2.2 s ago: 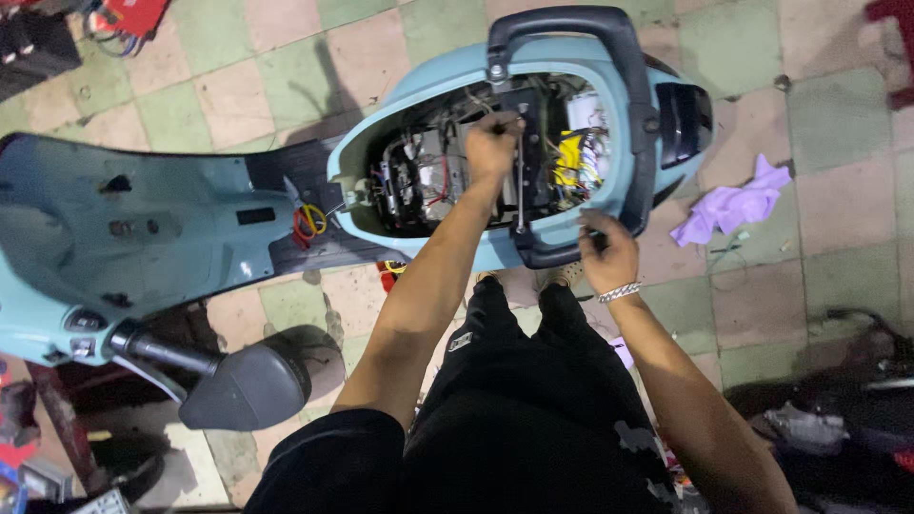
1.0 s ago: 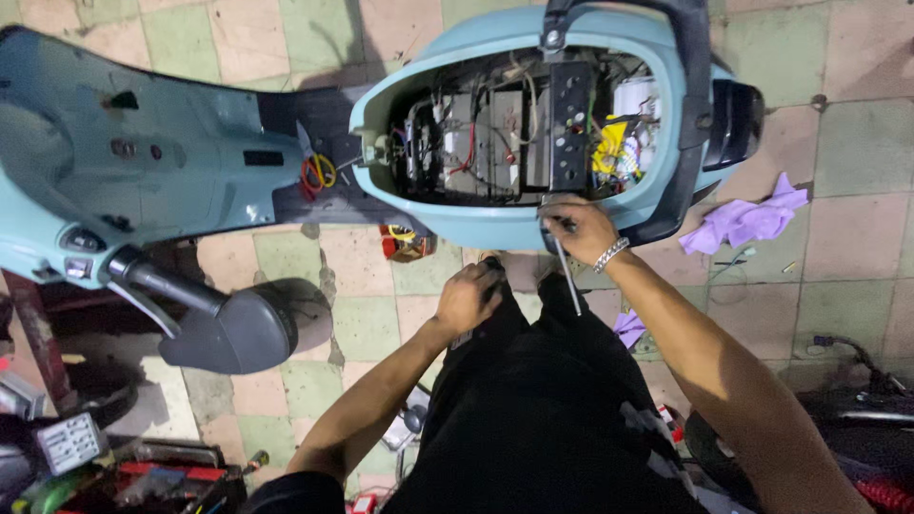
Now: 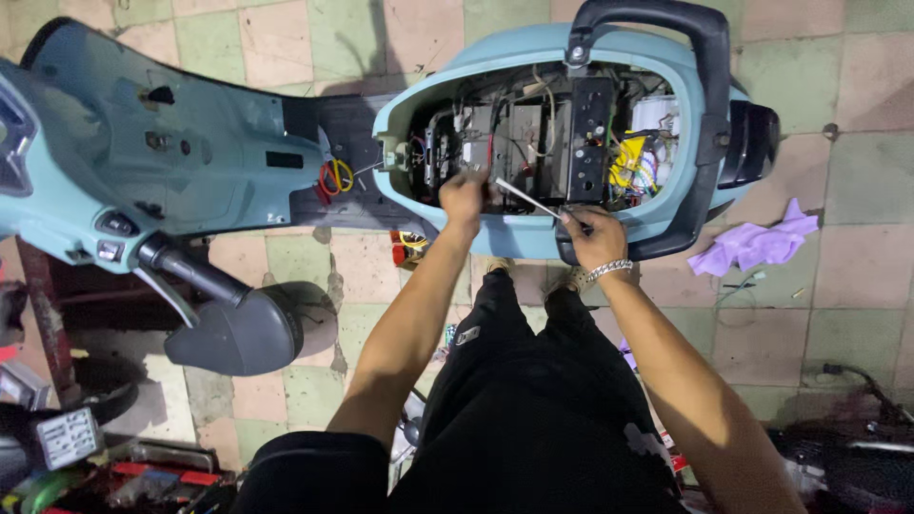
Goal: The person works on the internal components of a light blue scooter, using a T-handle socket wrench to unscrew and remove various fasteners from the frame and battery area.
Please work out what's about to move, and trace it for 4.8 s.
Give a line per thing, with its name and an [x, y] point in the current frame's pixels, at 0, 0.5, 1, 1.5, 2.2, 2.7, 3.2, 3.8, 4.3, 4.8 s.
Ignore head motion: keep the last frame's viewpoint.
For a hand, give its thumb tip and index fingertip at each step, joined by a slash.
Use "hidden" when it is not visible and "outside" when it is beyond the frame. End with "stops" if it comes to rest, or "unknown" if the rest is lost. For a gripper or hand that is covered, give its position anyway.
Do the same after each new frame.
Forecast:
silver socket wrench: [526, 198] [597, 206] [566, 250] [514, 234] [548, 230] [572, 227] [526, 244] [514, 190] hidden hidden
silver grab rail bolt: hidden [566, 217] hidden hidden hidden [555, 201] hidden hidden hidden hidden
left hand: [487, 166]/[488, 176] [668, 187]/[669, 180] [583, 327]/[586, 297] [473, 254]/[467, 258] [661, 140]/[658, 139] [619, 296]/[620, 276] [492, 284]/[494, 280] [473, 167]/[478, 176] [580, 90]/[559, 81] [610, 71]/[605, 70]
right hand: [565, 216]/[570, 213] [715, 206]/[719, 200] [569, 214]/[567, 201] [558, 217]/[562, 209] [670, 205]/[676, 195] [620, 207]/[617, 199] [561, 217]/[562, 200] [559, 209]/[564, 200] [563, 215]/[564, 207] [553, 218]/[571, 189]

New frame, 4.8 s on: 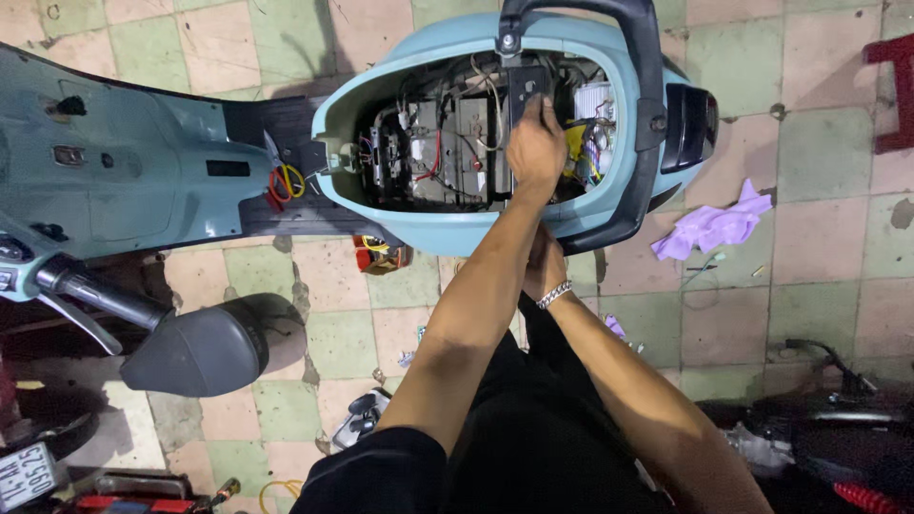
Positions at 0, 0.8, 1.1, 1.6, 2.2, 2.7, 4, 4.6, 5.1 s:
silver socket wrench: hidden hidden [499, 218] [532, 281] [540, 202] [547, 124] [572, 109] [468, 96] [485, 97]
left hand: [547, 102]/[544, 99] [521, 116]/[517, 111] [436, 164]/[432, 159] [533, 327]/[530, 322] [612, 257]/[601, 251] [551, 160]/[541, 164] [604, 127]/[616, 132] [444, 122]/[448, 122] [460, 130]/[455, 132]
right hand: [503, 250]/[519, 219] [526, 234]/[527, 224] [528, 238]/[527, 229] [541, 234]/[534, 222] [537, 207]/[543, 201] [541, 75]/[538, 85] [517, 56]/[533, 58] [521, 56]/[510, 65] [515, 95]/[510, 105]

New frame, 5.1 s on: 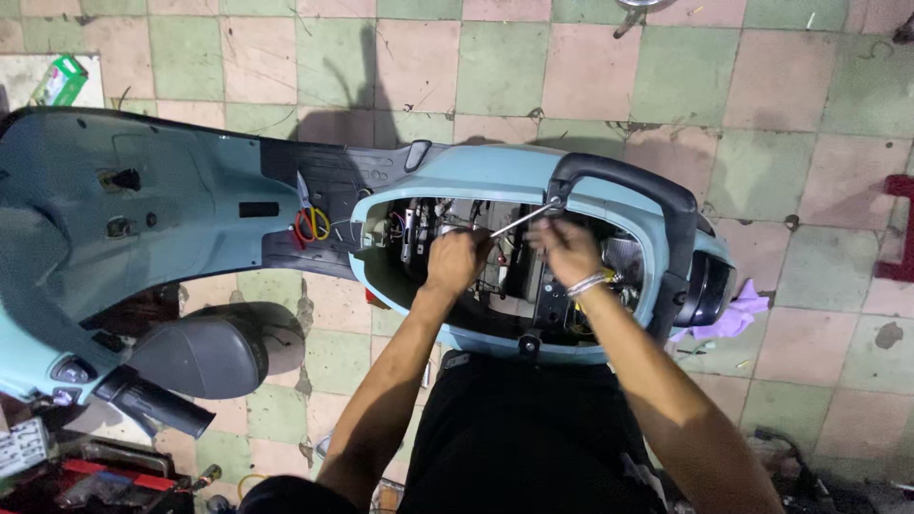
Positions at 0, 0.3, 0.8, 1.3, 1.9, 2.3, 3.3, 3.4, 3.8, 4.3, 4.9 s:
silver socket wrench: [517, 223] [548, 230] [576, 143] [518, 144] [545, 229] [579, 256] [536, 219] [542, 224] [552, 213] [552, 127] [673, 190]
left hand: [489, 249]/[484, 246] [535, 301]/[527, 294] [568, 171]/[559, 161] [548, 138]/[531, 148] [572, 193]/[562, 212] [601, 169]/[588, 175] [596, 191]/[596, 165] [608, 181]/[599, 166] [580, 165]/[560, 203] [590, 167]/[573, 173] [632, 174]/[580, 179]
right hand: [545, 228]/[538, 231] [542, 236]/[535, 255] [573, 156]/[591, 129] [575, 125]/[574, 127] [571, 154]/[580, 153] [580, 147]/[585, 146] [588, 144]/[594, 142] [589, 143]/[594, 141] [595, 142]/[598, 140] [599, 139]/[596, 145] [598, 139]/[593, 150]

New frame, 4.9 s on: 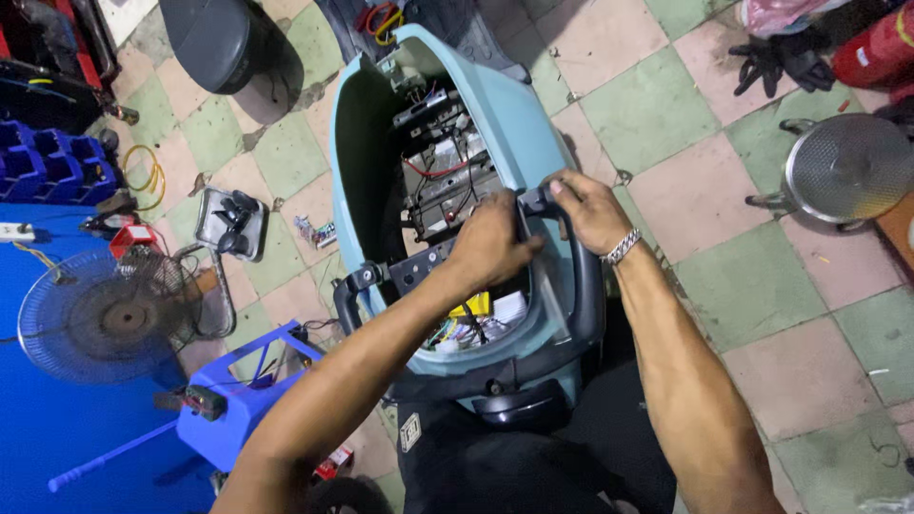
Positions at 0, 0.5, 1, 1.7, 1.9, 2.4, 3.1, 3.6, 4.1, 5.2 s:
silver socket wrench: [544, 286] [456, 159] [456, 199] [537, 220] [563, 240] [548, 259] [543, 282] [527, 288] [529, 300] [506, 281]
left hand: [537, 237]/[506, 193] [479, 197]/[503, 170] [509, 225]/[498, 228] [527, 252]/[527, 241] [533, 247]/[538, 243] [519, 248]/[503, 250] [518, 251]/[501, 253] [475, 337]/[481, 346] [520, 260]/[517, 245] [469, 359]/[472, 348]
right hand: [553, 182]/[544, 187] [552, 191]/[544, 195] [498, 206]/[459, 184] [535, 234]/[541, 206] [553, 254]/[574, 239] [555, 265]/[573, 270] [586, 325]/[591, 311] [524, 339]/[531, 334] [543, 327]/[545, 347] [490, 349]/[482, 332]

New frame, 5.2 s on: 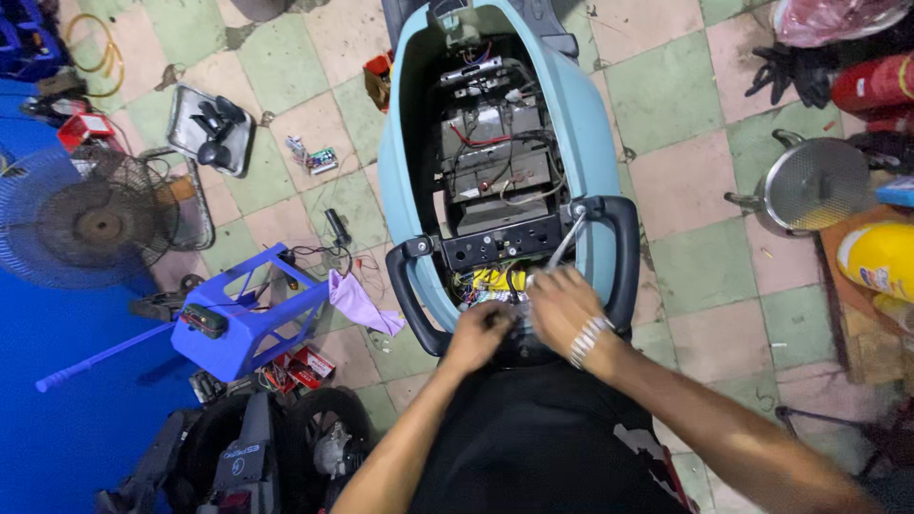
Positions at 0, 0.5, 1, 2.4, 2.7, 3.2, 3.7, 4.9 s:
silver socket wrench: [566, 243] [618, 155] hidden [659, 174] [640, 217] stops
left hand: [510, 313]/[511, 303] [587, 193]/[578, 188] [538, 224]/[534, 209] [574, 207]/[589, 195] [575, 206]/[574, 194] [564, 212]/[588, 198] [573, 204]/[578, 189] [579, 202]/[573, 189]
right hand: [540, 307]/[532, 290] [622, 201]/[625, 165] [535, 216]/[525, 196] [657, 166]/[653, 176] [627, 203]/[631, 209] [629, 199]/[631, 210] [626, 198]/[630, 205] [628, 198]/[626, 213]

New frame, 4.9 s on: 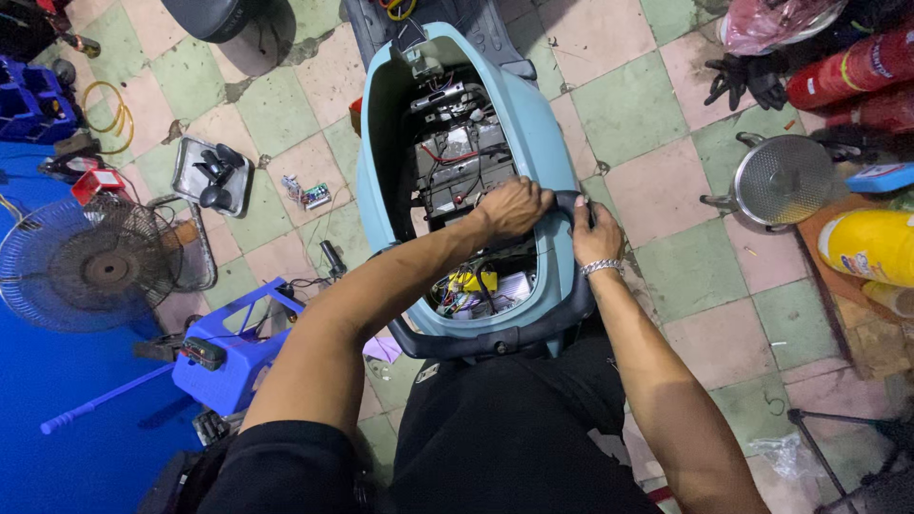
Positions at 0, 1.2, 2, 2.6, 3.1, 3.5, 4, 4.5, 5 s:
silver socket wrench: [590, 213] [590, 207] [596, 182] [575, 194] [574, 192] [576, 194] [578, 187] stops
silver grab rail bolt: hidden [514, 199] hidden hidden hidden hidden [516, 199] [534, 204] [550, 200]
left hand: [538, 208]/[532, 196] [511, 203]/[508, 199] [495, 202]/[496, 208] [545, 162]/[547, 179] [545, 162]/[546, 185] [549, 162]/[547, 189] [515, 200]/[518, 196] [526, 209]/[530, 203] [544, 202]/[546, 197]
right hand: [579, 200]/[583, 214] [578, 194]/[586, 202] [567, 184]/[591, 192] [562, 191]/[575, 205] [561, 187]/[572, 198] [564, 190]/[577, 202] [565, 182]/[576, 196] stops

